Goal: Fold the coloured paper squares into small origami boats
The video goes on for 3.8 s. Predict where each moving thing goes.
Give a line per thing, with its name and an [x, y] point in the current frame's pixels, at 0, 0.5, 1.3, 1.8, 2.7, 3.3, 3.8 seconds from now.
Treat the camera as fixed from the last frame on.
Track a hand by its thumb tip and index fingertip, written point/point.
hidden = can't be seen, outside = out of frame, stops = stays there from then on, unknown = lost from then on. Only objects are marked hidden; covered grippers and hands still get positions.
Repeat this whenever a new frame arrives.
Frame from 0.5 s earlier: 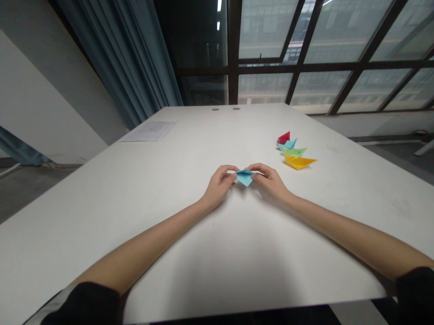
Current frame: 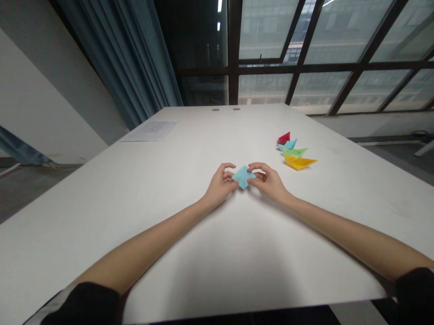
light blue origami paper: [243, 177] [244, 187] [242, 178] [243, 179] [296, 176] [312, 173] [312, 173]
left hand: [241, 184]/[236, 169] [244, 180]/[242, 181] [244, 188]/[239, 171] [245, 189]/[241, 175] [226, 193]/[216, 175] [222, 199]/[219, 176] unknown
right hand: [248, 180]/[249, 171] [246, 178]/[245, 179] [249, 176]/[249, 176] [246, 184]/[243, 179] [301, 175]/[300, 177] [252, 189]/[242, 170] [255, 210]/[242, 180]

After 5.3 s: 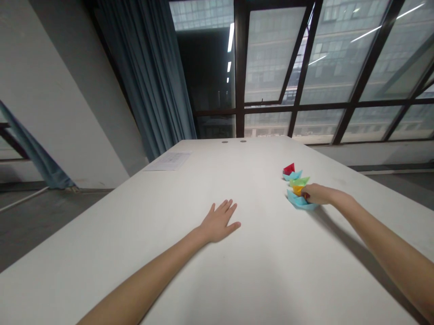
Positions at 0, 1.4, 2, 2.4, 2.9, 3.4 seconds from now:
light blue origami paper: [302, 202] [258, 213] [253, 202] [251, 198] [247, 193] [259, 204]
right hand: [308, 197]/[305, 202] [262, 202]/[265, 201] [261, 209]/[262, 200] [261, 198]/[260, 199] [265, 209]/[267, 208] [261, 204]/[257, 198]

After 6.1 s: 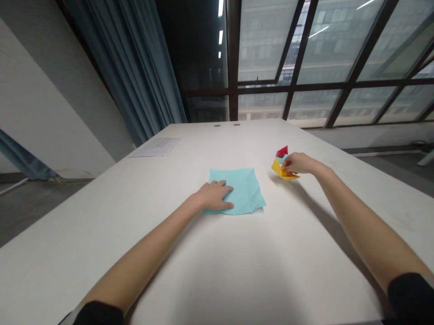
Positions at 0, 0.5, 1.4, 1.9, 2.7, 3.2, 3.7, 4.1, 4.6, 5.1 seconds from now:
yellow origami paper: [284, 172] [258, 187] [245, 178] [239, 174] [249, 174] [251, 180] [243, 162] [244, 164] [242, 164] [250, 175]
left hand: [234, 206]/[234, 188] [256, 184]/[251, 173] [238, 168]/[240, 175] [233, 168]/[237, 170] [236, 159]/[239, 163] [246, 173]/[242, 162] [233, 174]/[232, 164] [228, 167]/[223, 158] [219, 173]/[225, 163] [233, 180]/[234, 170]
right hand: [282, 168]/[283, 168] [255, 184]/[260, 181] [253, 184]/[254, 178] [252, 171]/[251, 172] [252, 174]/[251, 169] [251, 182]/[246, 168] [259, 165]/[254, 153] [256, 162]/[255, 165] [264, 161]/[264, 163] [257, 168]/[257, 168]

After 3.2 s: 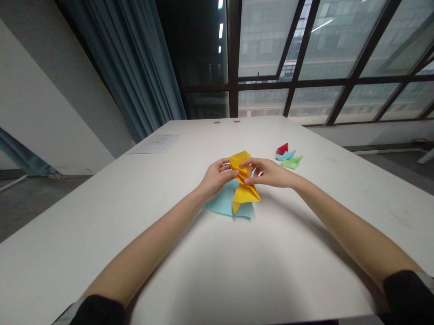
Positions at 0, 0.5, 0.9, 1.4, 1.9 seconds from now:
yellow origami paper: [244, 181] [237, 161] [238, 163] [236, 163] [244, 174]
left hand: [240, 173]/[236, 161] [227, 173]/[226, 163] [221, 166]/[217, 157] [214, 172]/[220, 162] [228, 179]/[229, 169]
right hand: [245, 182]/[240, 167] [253, 165]/[249, 152] [251, 161]/[250, 164] [259, 160]/[259, 162] [252, 167]/[253, 167]

